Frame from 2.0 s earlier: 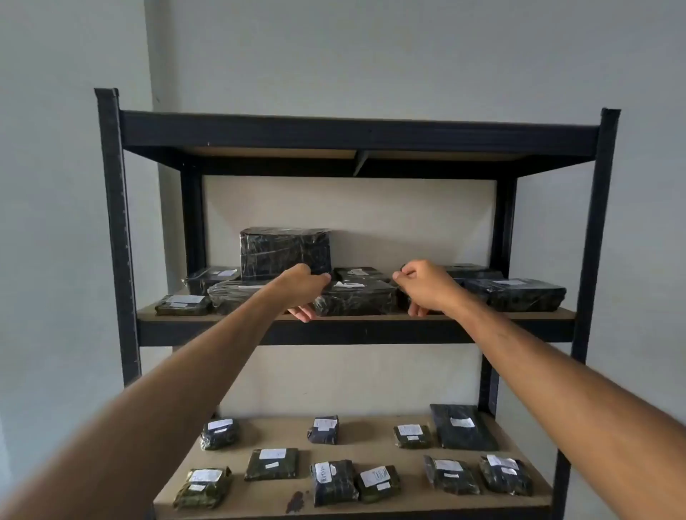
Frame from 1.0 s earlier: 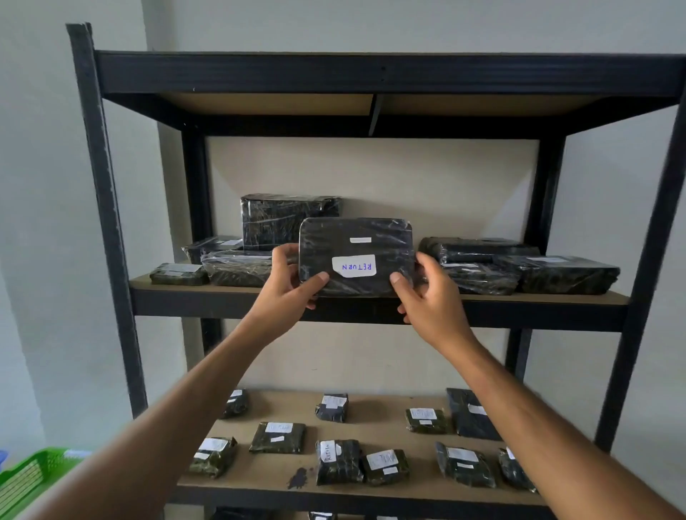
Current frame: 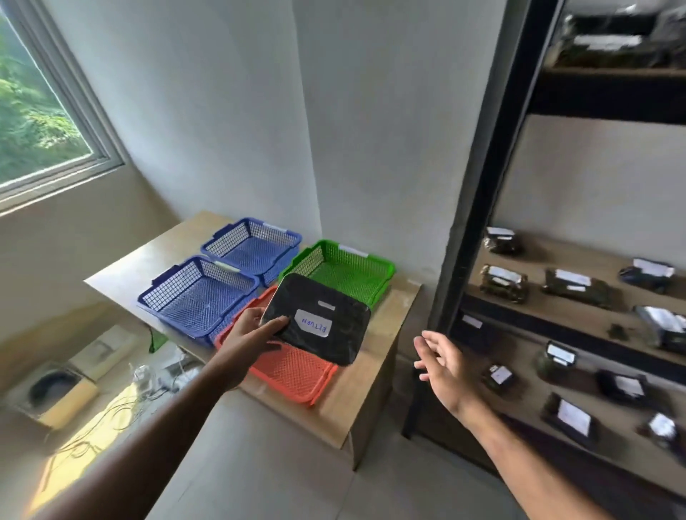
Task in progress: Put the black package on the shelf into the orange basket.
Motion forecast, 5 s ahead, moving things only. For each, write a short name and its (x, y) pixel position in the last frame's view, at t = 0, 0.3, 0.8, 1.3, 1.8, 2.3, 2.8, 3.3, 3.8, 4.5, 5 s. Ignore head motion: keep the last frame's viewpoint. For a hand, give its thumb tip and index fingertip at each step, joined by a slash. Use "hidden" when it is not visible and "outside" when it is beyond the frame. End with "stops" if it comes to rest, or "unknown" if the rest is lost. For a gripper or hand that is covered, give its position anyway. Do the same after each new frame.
black wrapped package with RETURN label: (317, 317) (287, 319) (297, 341) (321, 352) (322, 352) stops
left hand: (291, 320)/(277, 315) (264, 304)/(267, 301) (291, 317)/(290, 316) (321, 326)/(320, 327) (317, 324)/(316, 321) (387, 310)/(401, 281) outside outside outside outside outside
right hand: (411, 337)/(416, 335) (357, 344)/(371, 342) (330, 355)/(348, 351) (330, 352)/(350, 353) (330, 349)/(341, 348) (411, 311)/(446, 310) outside unknown

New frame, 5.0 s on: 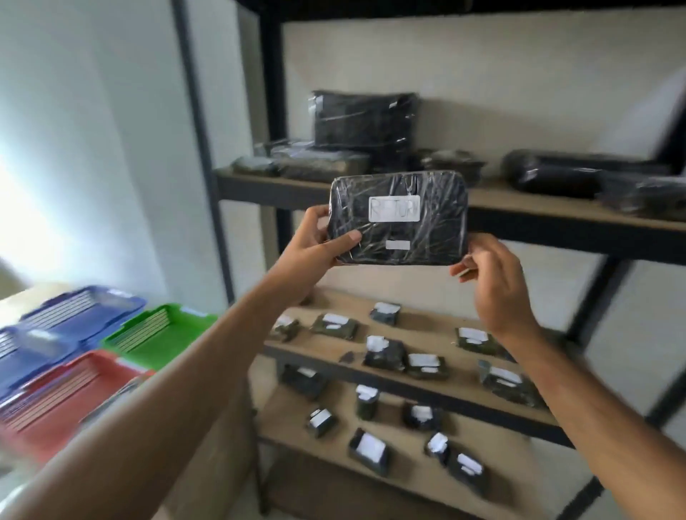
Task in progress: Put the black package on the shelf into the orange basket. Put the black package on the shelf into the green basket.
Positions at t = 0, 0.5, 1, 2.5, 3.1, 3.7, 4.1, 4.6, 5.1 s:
black package in crinkled plastic wrap: (398, 218) (85, 353) (34, 369) (93, 397) stops
black wrapped package with blue RETURN label: (646, 195) (646, 195) (646, 195) (646, 195) (646, 195) (646, 195) (646, 195) (646, 195) (675, 197)
left hand: (357, 237)/(343, 217) (38, 369)/(43, 348) (10, 359)/(11, 349) (86, 402)/(103, 368) (94, 379)/(115, 352) (223, 334)/(242, 286) (336, 229)/(350, 193) (554, 173)/(543, 174) outside/(635, 179)
right hand: (476, 250)/(453, 254) (188, 360)/(187, 369) (137, 390)/(134, 391) (126, 416)/(141, 422) (130, 391)/(157, 392) (268, 326)/(302, 314) (388, 203)/(426, 182) (660, 168)/outside outside

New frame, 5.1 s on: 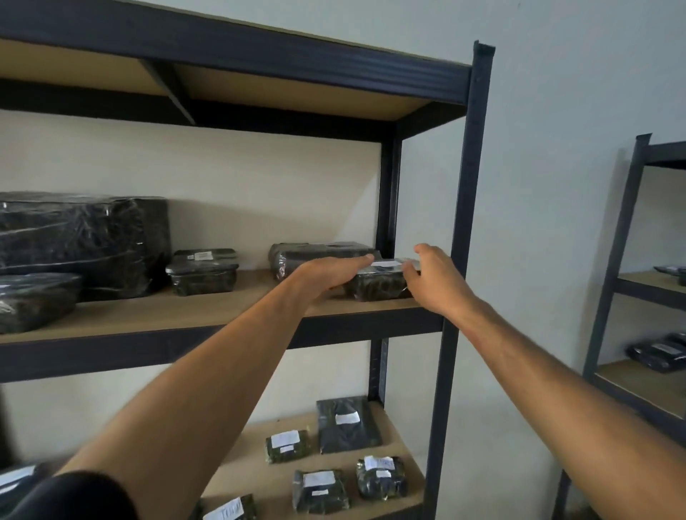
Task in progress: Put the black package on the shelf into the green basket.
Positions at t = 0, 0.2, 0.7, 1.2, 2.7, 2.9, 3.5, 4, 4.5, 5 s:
black wrapped package with blue RETURN label: (379, 280) (373, 272) (356, 259) outside outside outside outside outside stops
left hand: (374, 253)/(353, 269) (370, 264)/(349, 274) (329, 279)/(302, 248) outside outside outside outside outside outside outside
right hand: (405, 262)/(414, 251) (399, 271)/(407, 254) (391, 280)/(411, 244) (47, 504)/(74, 439) outside outside outside outside outside outside

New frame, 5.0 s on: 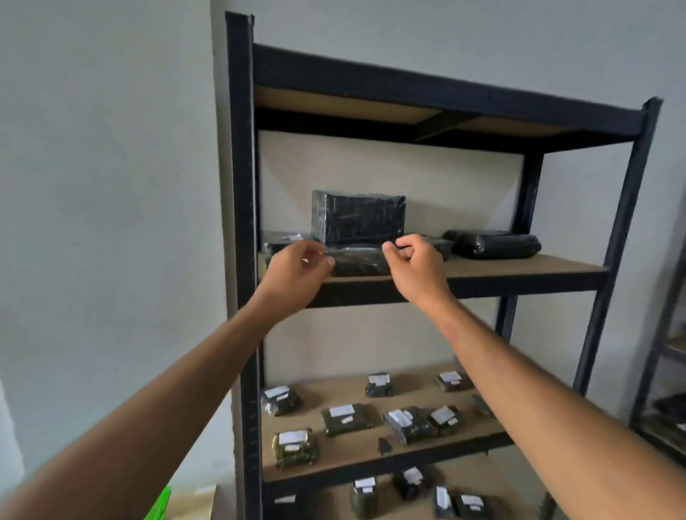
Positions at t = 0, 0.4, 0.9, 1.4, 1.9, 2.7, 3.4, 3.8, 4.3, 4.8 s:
black package in loose shiny wrap: (357, 261) (358, 261) (371, 227) (375, 247) (270, 436) outside (76, 507) (156, 362) (365, 243) (373, 257)
left hand: (332, 260)/(325, 252) (344, 238)/(320, 243) (347, 236)/(328, 218) (340, 251)/(334, 229) (219, 438)/(214, 409) (41, 494)/(46, 505) outside/(39, 510) (102, 362)/(129, 334) (264, 261)/(240, 237) (321, 262)/(309, 234)
right hand: (386, 243)/(392, 247) (380, 239)/(396, 242) (398, 239)/(408, 235) (402, 266)/(414, 244) (310, 410)/(305, 391) outside (117, 494)/(139, 479) (205, 372)/(214, 357) (411, 254)/(410, 259) (405, 238)/(417, 256)

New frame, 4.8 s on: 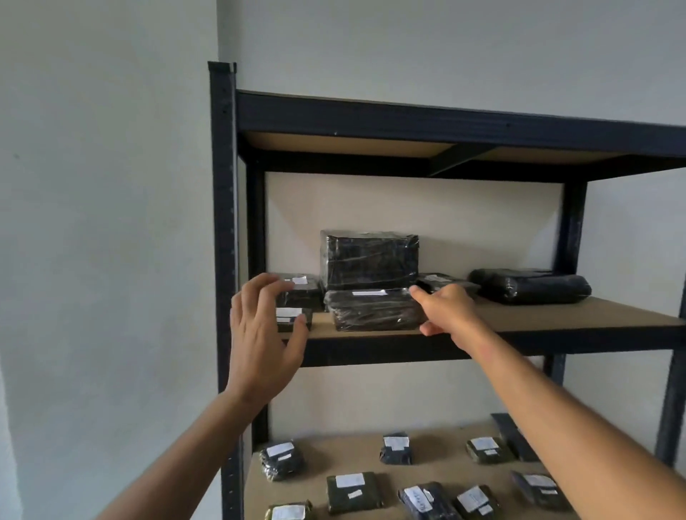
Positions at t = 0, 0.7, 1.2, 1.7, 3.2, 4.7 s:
black package in loose shiny wrap: (374, 308) (390, 310) stops
black wrapped package with red RETURN label: (448, 283) (455, 290) (456, 265) (478, 280) outside outside
left hand: (305, 318)/(292, 285) (461, 281)/(453, 281) (454, 285)/(455, 284) (473, 277)/(457, 253) outside (141, 345)/(161, 346)
right hand: (413, 286)/(427, 307) (466, 272)/(477, 284) (483, 281)/(489, 276) (537, 283)/(528, 261) outside (164, 343)/(172, 330)

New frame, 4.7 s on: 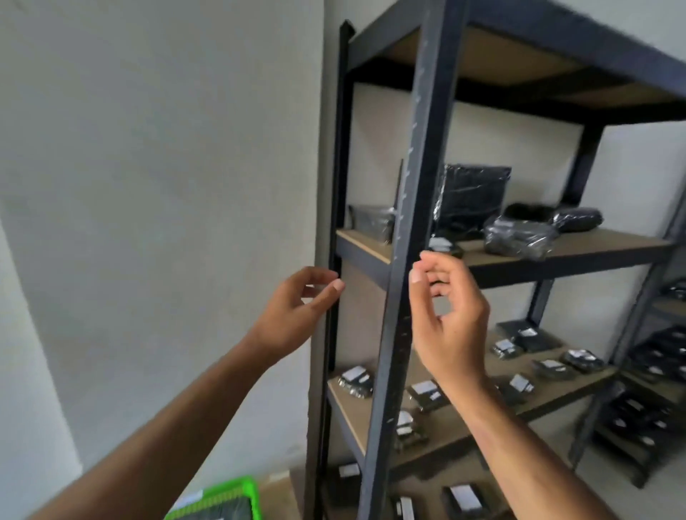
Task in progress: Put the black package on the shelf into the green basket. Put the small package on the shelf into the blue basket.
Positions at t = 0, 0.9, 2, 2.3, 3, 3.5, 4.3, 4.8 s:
black wrapped package with white labels: (373, 222) (396, 218) (263, 252) (175, 434) outside outside stops
left hand: (342, 282)/(339, 282) (403, 222)/(402, 225) (260, 291)/(242, 276) (150, 487)/(136, 474) outside outside outside outside
right hand: (420, 275)/(422, 261) (418, 213)/(426, 213) (385, 311)/(381, 290) (277, 464)/(273, 454) outside outside outside outside/(463, 496)

